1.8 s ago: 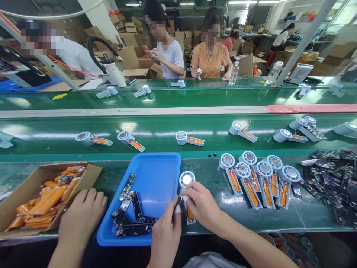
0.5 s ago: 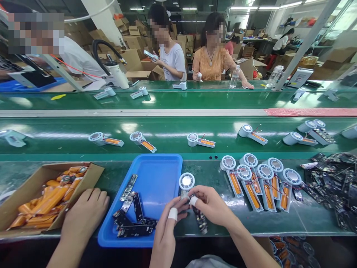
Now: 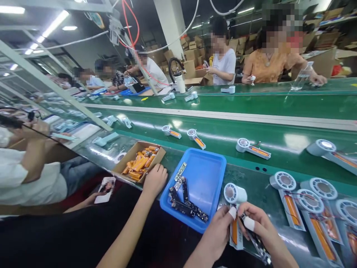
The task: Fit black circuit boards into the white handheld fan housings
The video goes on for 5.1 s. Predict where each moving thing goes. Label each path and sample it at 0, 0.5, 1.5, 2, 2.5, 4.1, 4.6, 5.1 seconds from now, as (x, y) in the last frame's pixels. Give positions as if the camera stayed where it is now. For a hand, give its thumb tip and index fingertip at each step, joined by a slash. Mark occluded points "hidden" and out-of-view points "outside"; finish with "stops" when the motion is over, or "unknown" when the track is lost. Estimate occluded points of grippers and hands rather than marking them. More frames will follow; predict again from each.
white handheld fan housing: (235, 208) (231, 209) (228, 204) (232, 207) (226, 203) (233, 192) stops
black circuit board: (257, 240) (260, 234) (242, 231) (245, 228) (243, 224) (234, 203) stops
white handheld fan housing: (288, 196) (288, 196) (288, 196) (288, 196) (288, 196) (289, 195) (275, 197) (273, 205)
black circuit board: (185, 191) (185, 191) (185, 191) (185, 191) (185, 191) (179, 181) (251, 220) (230, 209)
white handheld fan housing: (196, 138) (196, 138) (196, 138) (196, 138) (196, 138) (196, 138) (196, 138) (234, 145)
left hand: (171, 173)/(170, 168) (173, 172)/(171, 173) (181, 179)/(176, 187) (186, 184)/(184, 191) (222, 205)/(221, 195) (183, 176)/(181, 175) (250, 226)/(254, 220) (231, 216)/(233, 209)
right hand: (246, 216)/(239, 217) (244, 213)/(241, 215) (234, 238)/(242, 243) (239, 208)/(243, 235) (241, 228)/(236, 207) (284, 197)/(290, 182) (273, 194)/(273, 177) (235, 152)/(238, 142)

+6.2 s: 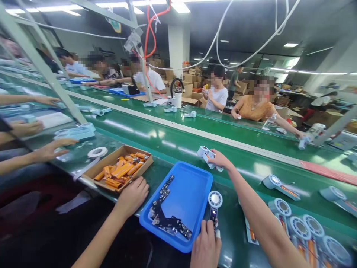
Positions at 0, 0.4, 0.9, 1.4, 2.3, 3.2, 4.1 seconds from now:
white handheld fan housing: (250, 227) (250, 227) (248, 216) (238, 226) (233, 223) (234, 221) (227, 227)
black circuit board: (216, 224) hidden hidden hidden (212, 231) (220, 236) (210, 232)
white handheld fan housing: (215, 160) (253, 207) (260, 218) stops
white handheld fan housing: (206, 156) (229, 196) (246, 215) stops
left hand: (165, 194)/(164, 186) (189, 213)/(186, 201) (212, 230)/(213, 228) (213, 229)/(211, 226) (208, 240)/(215, 231) (206, 223)/(202, 212) (225, 234)/(221, 236)
right hand: (207, 160)/(208, 151) (229, 212)/(235, 191) (239, 226)/(233, 214) (242, 244)/(234, 235) (234, 225)/(231, 223) (239, 227)/(231, 223) (231, 242)/(223, 236)

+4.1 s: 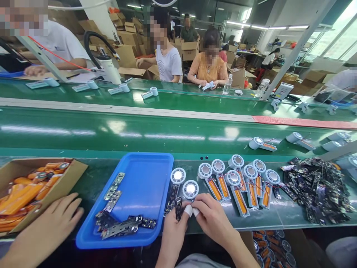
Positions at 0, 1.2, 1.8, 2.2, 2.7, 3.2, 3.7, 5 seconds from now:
white handheld fan housing: (191, 199) (190, 201) (190, 200) (193, 199) (191, 206) stops
black circuit board: (178, 208) (181, 214) (179, 214) (187, 210) (176, 216) (179, 218) stops
left hand: (191, 204)/(191, 205) (184, 214)/(186, 215) (182, 218)/(190, 209) (186, 213)/(196, 211) (178, 221)/(178, 209) (178, 223)/(187, 204) (176, 218)/(178, 208) (181, 216)/(185, 214)
right hand: (198, 208)/(189, 207) (197, 208)/(189, 209) (196, 207)/(186, 208) (196, 207)/(187, 207) (208, 217)/(194, 211) (197, 216)/(186, 221) (189, 210)/(182, 210) (191, 211)/(184, 215)

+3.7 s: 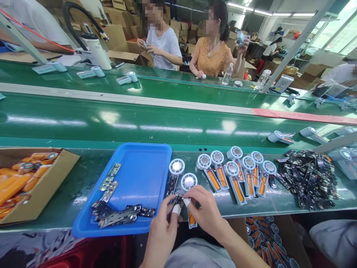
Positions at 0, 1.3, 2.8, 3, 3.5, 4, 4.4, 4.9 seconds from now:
left hand: (176, 207)/(177, 197) (180, 205)/(184, 203) (177, 212)/(183, 198) (178, 208)/(184, 198) (178, 206)/(187, 196) (176, 209)/(182, 195) (174, 215)/(179, 197) (173, 217)/(189, 202)
right hand: (189, 199)/(182, 200) (190, 200)/(183, 204) (190, 196)/(183, 200) (190, 195)/(182, 197) (189, 196)/(181, 199) (193, 193)/(186, 193) (198, 207)/(187, 207) (188, 197)/(184, 197)

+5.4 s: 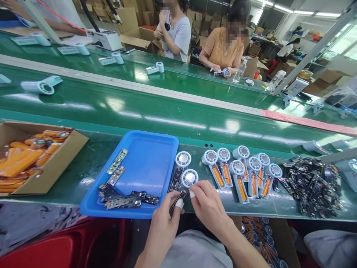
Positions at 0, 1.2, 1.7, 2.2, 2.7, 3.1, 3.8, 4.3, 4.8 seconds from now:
white handheld fan housing: (191, 187) (193, 189) (196, 187) (194, 185) (192, 182) (191, 183) (192, 189) (193, 186) (196, 179)
black circuit board: (178, 200) (180, 202) (206, 206) (208, 202) (211, 202) (205, 192) (197, 196) (201, 202) (201, 196)
left hand: (179, 202)/(180, 196) (184, 200)/(193, 191) (187, 186)/(200, 196) unknown
right hand: (197, 192)/(187, 191) (191, 192)/(190, 189) (195, 194)/(194, 190) (203, 188)/(198, 185) (206, 194)/(205, 185) (208, 192)/(201, 189) (193, 193)/(202, 212) (196, 204)/(196, 192) (204, 208)/(200, 181)

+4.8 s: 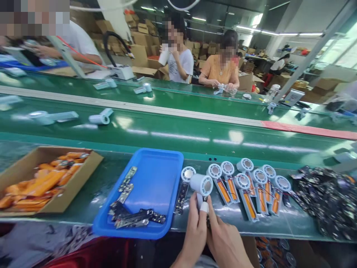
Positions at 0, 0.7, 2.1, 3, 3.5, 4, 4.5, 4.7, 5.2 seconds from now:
black circuit board: (181, 197) (183, 192) (185, 197) (185, 197) (185, 197) (185, 197) (185, 197) (185, 197) (190, 195)
white handheld fan housing: (201, 195) (203, 189) (204, 189) (204, 189) (204, 189) (204, 189) (204, 189) (204, 189) (203, 185)
black circuit board: (207, 214) (205, 198) (207, 203) (207, 203) (207, 203) (207, 203) (207, 203) (207, 203) (202, 190)
left hand: (203, 204)/(197, 192) (185, 208)/(185, 194) (186, 207)/(187, 191) (185, 209)/(186, 193) (184, 208)/(186, 192) (184, 206)/(187, 191) (185, 207)/(187, 191) (184, 206)/(186, 191) (181, 209)/(185, 189)
right hand: (211, 226)/(205, 196) (208, 209)/(207, 187) (208, 210)/(204, 193) (208, 208)/(204, 193) (208, 208)/(204, 193) (208, 208)/(204, 193) (208, 208)/(204, 193) (209, 208)/(204, 193) (192, 202)/(194, 191)

